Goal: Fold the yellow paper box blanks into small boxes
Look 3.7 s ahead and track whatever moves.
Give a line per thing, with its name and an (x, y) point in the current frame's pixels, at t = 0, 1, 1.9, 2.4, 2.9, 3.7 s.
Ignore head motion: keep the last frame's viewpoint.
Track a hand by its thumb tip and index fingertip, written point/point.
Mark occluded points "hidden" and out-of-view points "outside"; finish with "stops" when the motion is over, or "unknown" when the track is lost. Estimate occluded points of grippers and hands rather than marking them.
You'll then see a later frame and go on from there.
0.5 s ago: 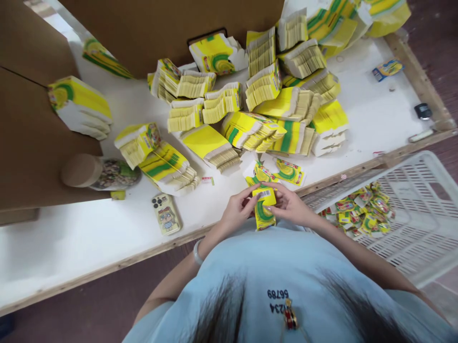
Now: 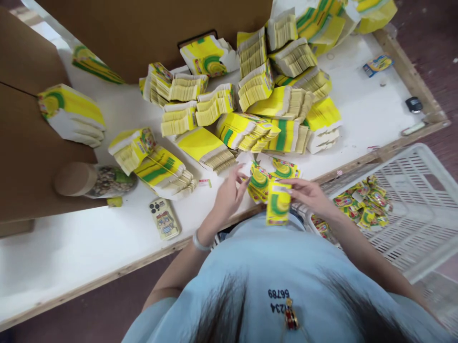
yellow paper box blank: (258, 179) (269, 181) (262, 205) (260, 209) (269, 202) hidden
left hand: (248, 180)/(243, 166) (272, 208)/(259, 169) (256, 204)/(258, 191) (256, 198)/(258, 185) (247, 186)/(252, 177) (224, 170)/(226, 175)
right hand: (293, 192)/(283, 184) (270, 180)/(258, 173) (266, 192)/(262, 193) (262, 208)/(255, 188) (286, 193)/(275, 182) (239, 176)/(242, 164)

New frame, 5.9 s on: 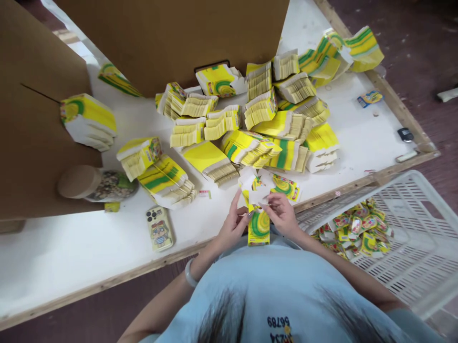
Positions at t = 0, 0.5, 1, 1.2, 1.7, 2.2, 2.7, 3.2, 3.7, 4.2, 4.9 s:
yellow paper box blank: (253, 183) (253, 183) (253, 183) (253, 183) (253, 183) (256, 186) (263, 201) (259, 198) (257, 216) (258, 229) (263, 225)
left hand: (250, 214)/(249, 196) (256, 212)/(254, 204) (250, 210)/(250, 194) (247, 203)/(248, 192) (244, 176)/(239, 181) (237, 183)/(236, 196) (266, 222)/(249, 182) (254, 203)/(257, 197) (250, 211)/(242, 191) (246, 208)/(255, 199) (247, 203)/(248, 188)
right hand: (262, 207)/(260, 205) (258, 225)/(253, 204) (262, 213)/(250, 203) (267, 206)/(256, 197) (360, 205)/(376, 195) (253, 193)/(253, 174) (265, 196)/(249, 186) (262, 186)/(259, 191) (261, 206)/(260, 196) (259, 227)/(257, 211) (272, 215)/(260, 205)

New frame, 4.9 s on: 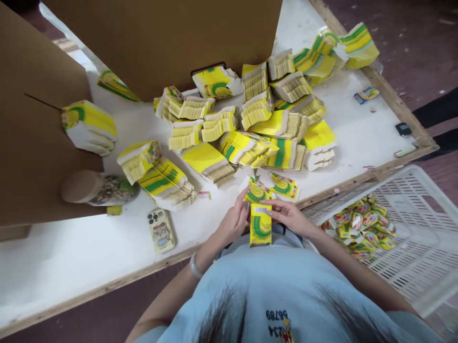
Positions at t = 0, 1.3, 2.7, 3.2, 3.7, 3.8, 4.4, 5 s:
yellow paper box blank: (255, 190) (266, 191) (258, 225) (256, 226) hidden hidden hidden hidden
yellow paper box blank: hidden hidden (254, 192) (254, 192) (254, 192) (255, 193) (245, 189) (246, 183)
left hand: (246, 203)/(247, 188) (267, 211)/(257, 180) (253, 212)/(256, 209) (247, 214)/(247, 198) (240, 186)/(231, 182) (246, 184)/(238, 184) (233, 186)/(233, 190) (230, 181)/(224, 166)
right hand: (271, 214)/(259, 204) (267, 186)/(254, 180) (261, 225)/(254, 205) (262, 218)/(252, 209) (366, 209)/(366, 200) (358, 207)/(364, 195) (238, 190)/(241, 179) (250, 181)/(251, 171)

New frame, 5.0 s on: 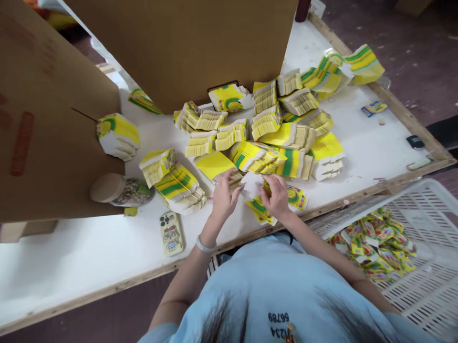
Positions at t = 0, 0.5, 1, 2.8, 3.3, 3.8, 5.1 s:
yellow paper box blank: (258, 188) (269, 192) (262, 192) hidden hidden hidden hidden
yellow paper box blank: hidden hidden hidden (261, 206) (269, 204) (254, 197) (266, 200)
left hand: (241, 186)/(235, 173) (272, 216)/(269, 186) (262, 201)/(266, 195) (256, 219)/(254, 202) (261, 202)/(256, 203) (237, 191)/(243, 202) (264, 206)/(267, 198)
right hand: (260, 187)/(261, 178) (269, 190)/(260, 179) (268, 187)/(265, 186) unknown

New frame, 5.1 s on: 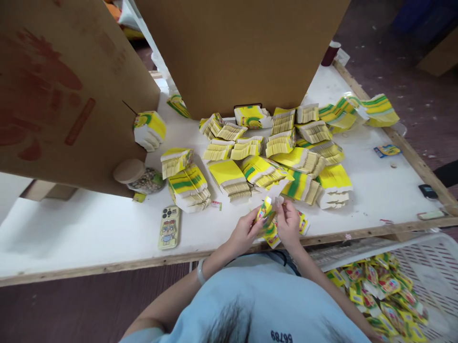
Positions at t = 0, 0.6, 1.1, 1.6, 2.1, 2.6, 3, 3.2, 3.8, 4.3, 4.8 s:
yellow paper box blank: (268, 213) (262, 225) (271, 220) (267, 219) (262, 242) (260, 244) (264, 245) (267, 248) hidden hidden hidden
yellow paper box blank: hidden hidden hidden hidden hidden (261, 209) (261, 209) (261, 209) (261, 209) (260, 212) (269, 217)
left hand: (265, 218)/(269, 212) (243, 221)/(235, 196) unknown
right hand: (276, 204)/(272, 202) (271, 217)/(277, 206) (277, 209)/(282, 197) (276, 209)/(284, 200) (268, 226)/(267, 226) (261, 243)/(261, 220) (267, 248)/(259, 221) (274, 235)/(264, 227) (378, 263)/(398, 254) (256, 213)/(261, 202) (277, 210)/(269, 207)

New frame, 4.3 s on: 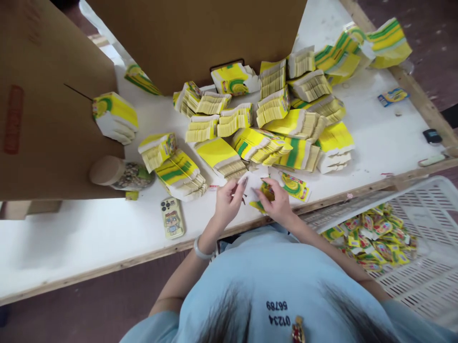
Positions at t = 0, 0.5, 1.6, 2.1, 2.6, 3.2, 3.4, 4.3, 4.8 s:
yellow paper box blank: (259, 191) (269, 193) (268, 219) (268, 218) hidden hidden hidden hidden hidden
yellow paper box blank: hidden hidden (264, 186) (264, 186) (266, 192) (256, 183) (263, 192) (266, 207) (265, 209)
left hand: (245, 184)/(247, 188) (271, 211)/(271, 191) (256, 207)/(256, 189) (264, 209)/(258, 187) (260, 173)/(253, 171) (239, 180)/(240, 183) (271, 218)/(259, 178) (261, 208)/(269, 203) (259, 204)/(255, 189)
right hand: (255, 191)/(258, 180) (276, 185)/(268, 183) (271, 216)/(271, 197) (268, 219)/(262, 197) (362, 212)/(363, 205) (250, 188)/(256, 175) (266, 186)/(262, 179) (270, 200)/(276, 187) (271, 202)/(282, 188)

